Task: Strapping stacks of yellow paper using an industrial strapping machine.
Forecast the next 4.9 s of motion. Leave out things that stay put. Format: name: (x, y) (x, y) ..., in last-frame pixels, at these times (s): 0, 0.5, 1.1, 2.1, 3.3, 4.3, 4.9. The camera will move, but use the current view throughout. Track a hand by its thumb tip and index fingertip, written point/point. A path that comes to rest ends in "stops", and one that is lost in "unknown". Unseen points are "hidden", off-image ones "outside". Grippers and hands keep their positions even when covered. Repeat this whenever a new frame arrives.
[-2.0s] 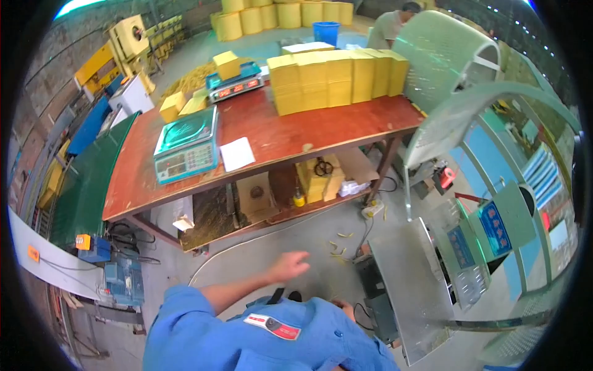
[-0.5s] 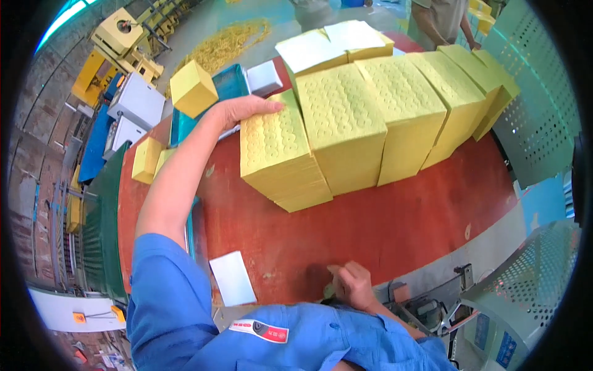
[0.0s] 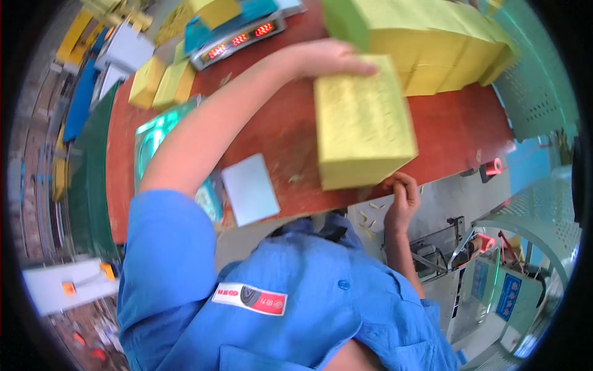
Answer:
pile of white paper sheets: (250, 189) (250, 189) (263, 194) (258, 199) (247, 199) (243, 203) (241, 204)
left hand: (369, 71)/(352, 68) (274, 221)/(261, 185) (280, 222)/(273, 208) (262, 203)/(255, 180) (276, 200)/(269, 196) (272, 201)/(268, 197) (278, 207)/(266, 196)
right hand: (394, 182)/(390, 176) (315, 229)/(307, 224) (310, 232)/(302, 221) (292, 218)/(287, 209) (279, 191)/(277, 185) (280, 194)/(275, 188) (272, 193)/(275, 188)

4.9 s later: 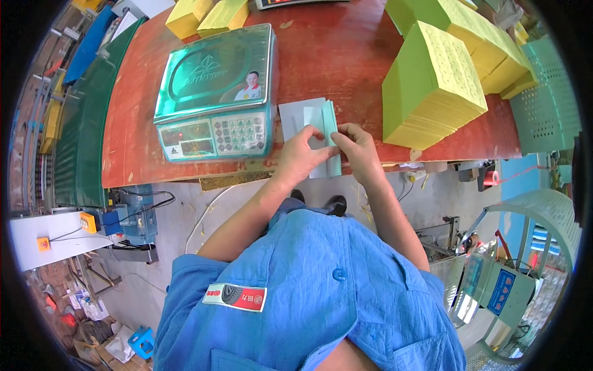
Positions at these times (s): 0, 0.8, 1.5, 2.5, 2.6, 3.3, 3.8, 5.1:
white paper sheet: hidden hidden hidden (310, 133) (312, 133) (271, 139) (275, 139) (436, 62)
white paper sheet: hidden hidden hidden (335, 139) (334, 139) (345, 116) (338, 102) (472, 101)
left hand: (338, 150)/(319, 140) (335, 150)/(322, 140) (333, 149)/(323, 140) (312, 145)/(316, 133) (310, 147)/(315, 131) (258, 149)/(262, 145) (261, 148)/(258, 158) (420, 42)/(422, 27)
right hand: (334, 135)/(332, 134) (336, 133)/(330, 134) (336, 132)/(331, 135) (339, 139)/(344, 139) (339, 139)/(344, 141) (364, 124)/(357, 137) (356, 119)/(357, 109) (487, 108)/(478, 102)

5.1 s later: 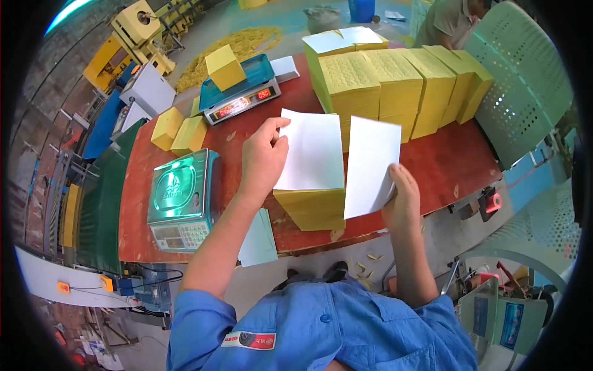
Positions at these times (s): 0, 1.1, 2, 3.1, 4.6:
stack of yellow paper: (310, 193) (310, 193) (322, 235) (406, 355) outside
white paper sheet: (310, 150) (306, 154) (311, 221) hidden hidden
white paper sheet: (372, 167) (366, 195) (352, 229) (408, 364) hidden
left hand: (286, 141)/(288, 124) (282, 150)/(283, 142) (316, 212)/(323, 177) (402, 332)/(419, 317) (418, 343)/(414, 341)
right hand: (393, 166)/(381, 164) (385, 197)/(373, 194) (368, 234)/(361, 224) outside/(412, 367) outside

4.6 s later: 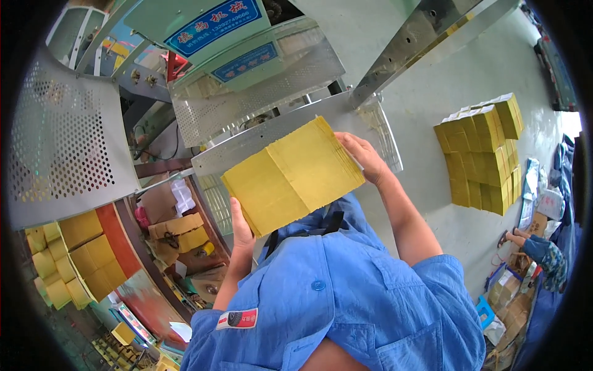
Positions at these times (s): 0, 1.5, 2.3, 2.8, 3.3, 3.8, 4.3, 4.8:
stack of yellow paper: (292, 176) (285, 158) (317, 116) (301, 122) (317, 116) (321, 115) (329, 110) (313, 119)
left hand: (229, 200)/(247, 187) (266, 191)/(263, 180) (302, 156)/(289, 143) (303, 165)/(283, 146) (303, 161)/(278, 139) (300, 161)/(271, 136) (307, 158)/(285, 134) (289, 167)/(268, 149)
right hand: (341, 143)/(331, 139) (337, 139)/(327, 126) (393, 112)/(393, 108) (307, 117)/(307, 66) (249, 110)/(245, 89) (246, 122)/(257, 120) (264, 133)/(251, 108) (370, 141)/(375, 111)

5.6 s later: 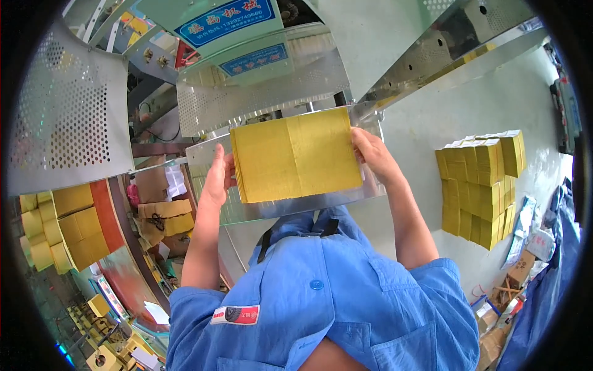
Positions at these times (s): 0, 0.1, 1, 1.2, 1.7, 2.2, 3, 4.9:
stack of yellow paper: (296, 155) (295, 155) (295, 159) (298, 149) (300, 106) (295, 108) (298, 105) (273, 171)
left hand: (222, 147)/(247, 152) (222, 149)/(242, 152) (235, 168)/(252, 157) (243, 158)/(256, 146) (246, 113)/(249, 100) (249, 121)/(247, 104) (263, 115)/(261, 104) (231, 179)/(241, 172)
right hand: (353, 134)/(347, 131) (358, 134)/(346, 135) (359, 144)/(347, 128) (355, 135)/(339, 120) (347, 96)/(337, 86) (345, 93)/(330, 87) (346, 93)/(334, 93) (328, 155)/(325, 150)

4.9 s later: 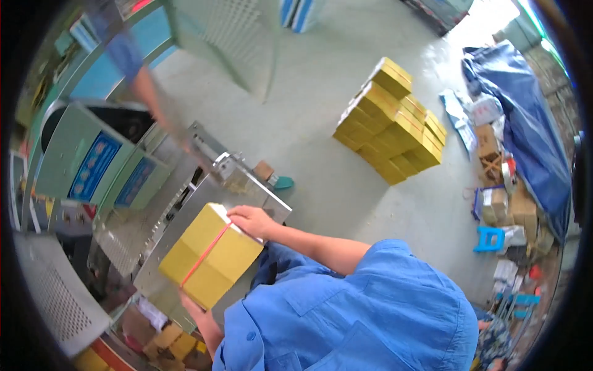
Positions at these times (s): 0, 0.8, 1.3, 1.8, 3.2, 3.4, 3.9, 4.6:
stack of yellow paper: (210, 255) (317, 220) (400, 170) (423, 137) (414, 136) hidden hidden hidden
left hand: (181, 282)/(185, 272) (293, 214)/(300, 208) (414, 139)/(406, 136) (437, 111)/(428, 107) (410, 123)/(397, 117) (396, 182)/(381, 184) (376, 284)/(364, 288) (288, 366)/(284, 366)
right hand: (233, 217)/(231, 214) (361, 198)/(351, 196) (429, 175)/(423, 171) (444, 146)/(438, 143) (418, 145)/(417, 145) (388, 142)/(384, 143) (338, 237)/(337, 242) (244, 315)/(246, 316)

